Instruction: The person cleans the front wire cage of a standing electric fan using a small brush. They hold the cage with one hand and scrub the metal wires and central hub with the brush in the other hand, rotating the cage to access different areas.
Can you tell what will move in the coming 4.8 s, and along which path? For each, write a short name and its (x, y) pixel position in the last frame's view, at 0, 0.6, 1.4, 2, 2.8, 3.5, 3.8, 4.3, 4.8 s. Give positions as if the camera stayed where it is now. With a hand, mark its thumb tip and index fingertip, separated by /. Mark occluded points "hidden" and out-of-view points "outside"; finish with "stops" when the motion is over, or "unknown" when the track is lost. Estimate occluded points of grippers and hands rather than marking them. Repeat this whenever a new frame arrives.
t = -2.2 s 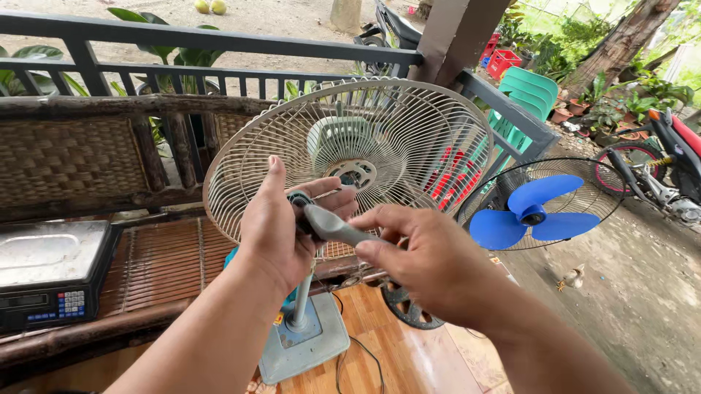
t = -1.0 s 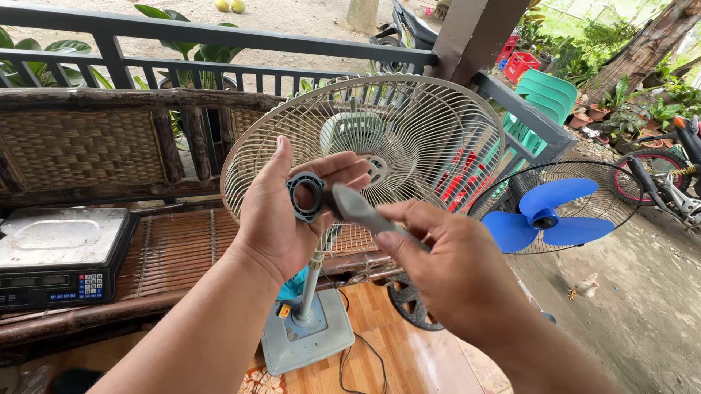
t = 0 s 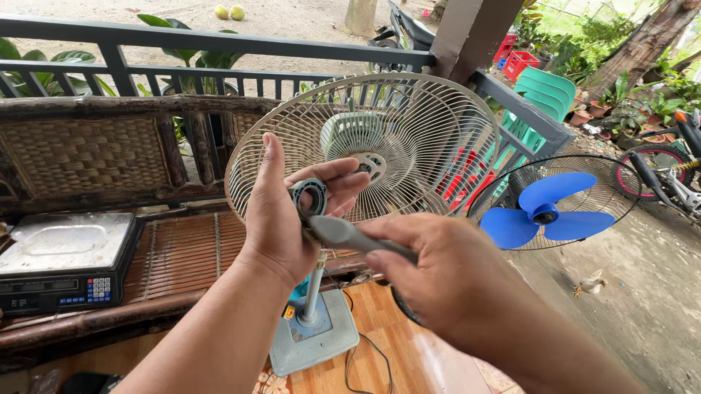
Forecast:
small gray scrub brush: (364, 242) (374, 232) (365, 237) (384, 235) (355, 220) (397, 201) (414, 189) (421, 193) (384, 225)
gray plastic locking ring nut: (310, 198) (303, 205) (303, 212) (307, 214) (313, 219) (329, 221) (340, 217) (349, 198) (348, 197)
left hand: (261, 137)/(350, 163) (250, 148)/(342, 164) (256, 167)/(339, 174) (268, 175)/(346, 178) (276, 161)/(357, 175) (320, 200)/(333, 206) (336, 204)/(348, 202) (340, 194)/(352, 181) (346, 197)/(355, 182)
right hand: (379, 264)/(360, 237) (374, 251)/(363, 230) (387, 263)/(372, 237) (386, 256)/(372, 229) (373, 238)/(361, 203) (408, 222)/(403, 204) (422, 208)/(415, 184) (423, 213)/(422, 185) (391, 244)/(381, 227)

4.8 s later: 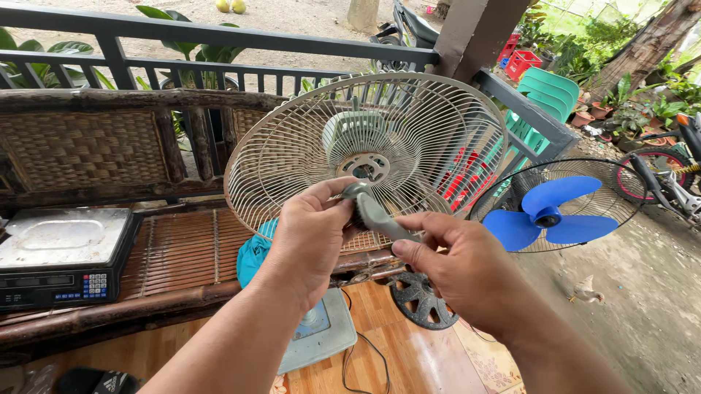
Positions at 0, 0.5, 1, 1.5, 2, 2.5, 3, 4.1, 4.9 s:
small gray scrub brush: (390, 227) (419, 240) (431, 240) (434, 230) (407, 226) (399, 226) (393, 219) (391, 152) (383, 147)
gray plastic locking ring nut: (354, 197) (379, 230) (401, 239) (404, 221) (381, 216) (371, 218) (364, 215) (366, 155) (362, 155)
round beige wire fan cage: (366, 165) (366, 165) (366, 165) (356, 169) (363, 155) (366, 150) (361, 144) stops
left hand: (351, 197)/(362, 182) (384, 231)/(395, 221) (351, 228)/(351, 231) (267, 224)/(257, 221) (263, 202)/(275, 214) (264, 200)/(276, 211) (265, 205)/(277, 209) stops
right hand: (397, 246)/(387, 228) (394, 224)/(385, 248) (412, 230)/(405, 240) (411, 216)/(416, 222) (390, 210)/(390, 218) (380, 209)/(380, 217) (371, 206)/(378, 214) (355, 157)/(376, 162) (352, 156)/(374, 163)

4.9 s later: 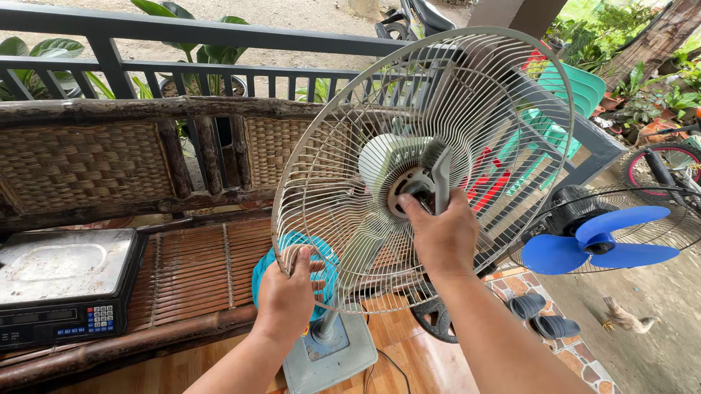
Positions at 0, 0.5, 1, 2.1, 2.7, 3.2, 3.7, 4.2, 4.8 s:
small gray scrub brush: (441, 186) (447, 184) (442, 202) (498, 201) (462, 189) (491, 194) (504, 184) (496, 174) (498, 182)
left hand: (306, 249)/(317, 254) (306, 250)/(315, 254) (305, 247)/(315, 254) (300, 254)/(312, 259) (352, 296)/(333, 323) (396, 194)/(415, 217) (402, 194)/(426, 211) (398, 199)/(426, 212) (397, 201)/(424, 213)
right hand: (405, 197)/(427, 202) (423, 192)/(433, 211) (417, 205)/(417, 230) (492, 213)/(490, 195) (456, 212)/(443, 205) (514, 208)/(497, 194) (572, 180)/(551, 183) (561, 172)/(544, 174) (541, 169)/(537, 170)

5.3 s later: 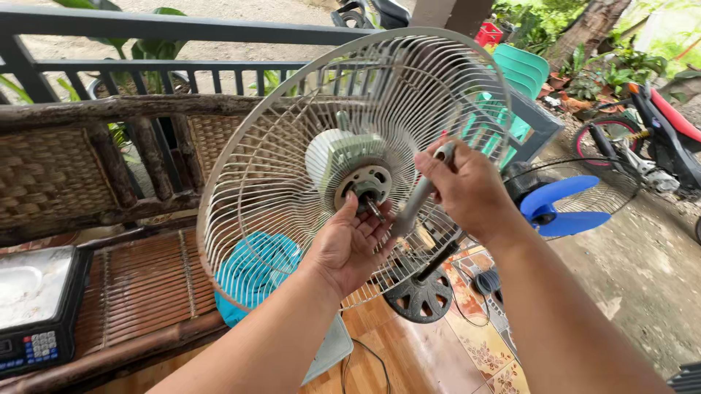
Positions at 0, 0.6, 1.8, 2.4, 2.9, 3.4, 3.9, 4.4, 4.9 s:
small gray scrub brush: (419, 194) (436, 174) (429, 172) (405, 217) (376, 203) (397, 252) (382, 213) (390, 240) (386, 233)
left hand: (349, 194)/(376, 202) (347, 193)/(370, 200) (347, 195)/(373, 206) (334, 215)/(348, 232) (305, 129)/(283, 89) (249, 113)/(253, 75) (259, 115)/(249, 90) (255, 105)/(251, 97) (257, 108)/(255, 100)
right hand: (431, 158)/(430, 170) (467, 149)/(461, 157) (479, 164)/(468, 171) (375, 213)/(402, 200) (343, 208)/(380, 173) (350, 182)/(384, 181) (345, 189)/(379, 187) (345, 190)/(371, 211) (346, 185)/(383, 201)

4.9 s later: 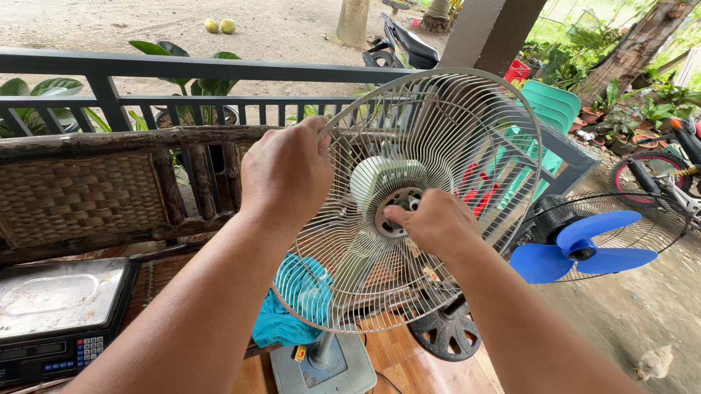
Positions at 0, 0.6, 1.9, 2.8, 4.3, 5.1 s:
small gray scrub brush: (428, 257) (438, 280) (416, 287) hidden (439, 284) (465, 253)
gray plastic locking ring nut: (404, 210) (405, 217) (404, 219) (409, 214) (412, 225) (402, 221)
left hand: (324, 137)/(321, 130) (328, 139)/(325, 127) (330, 147)/(332, 136) (336, 152)/(342, 138) (351, 144)/(342, 130) (373, 157)/(366, 114)
right hand: (392, 208)/(426, 226) (415, 201)/(397, 237) (420, 204)/(401, 238) (393, 225)/(426, 236) (403, 216)/(406, 235) (516, 188)/(477, 218)

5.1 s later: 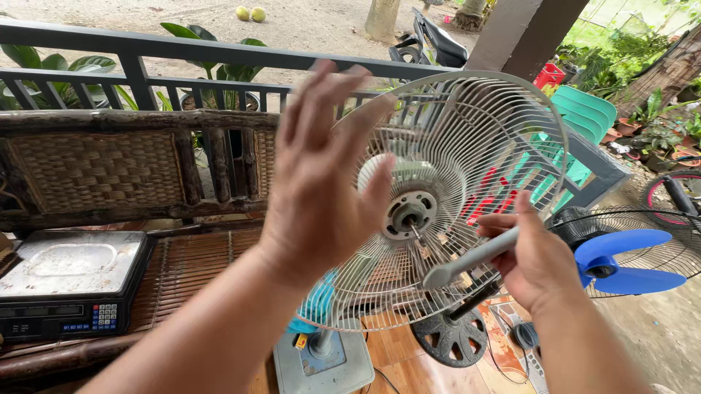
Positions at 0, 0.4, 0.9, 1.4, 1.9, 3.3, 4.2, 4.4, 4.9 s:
small gray scrub brush: (473, 257) (488, 228) (465, 251) (500, 216) (472, 223) (488, 213) (457, 172) (451, 216) (441, 239)
left hand: (385, 154)/(381, 110) (422, 239)/(401, 247) (427, 245)/(415, 241) (422, 242)/(404, 235) (422, 240)/(416, 248) (427, 238)/(423, 251) (431, 239)/(408, 234) (424, 241)/(413, 242) (417, 247)/(407, 246)
right hand: (531, 195)/(488, 222) (557, 217)/(514, 225) (507, 264)/(485, 259) (510, 238)/(498, 234) (489, 230)/(476, 236) (515, 208)/(501, 205) (482, 189)/(463, 177) (465, 217)/(451, 215) (451, 236)/(436, 223)

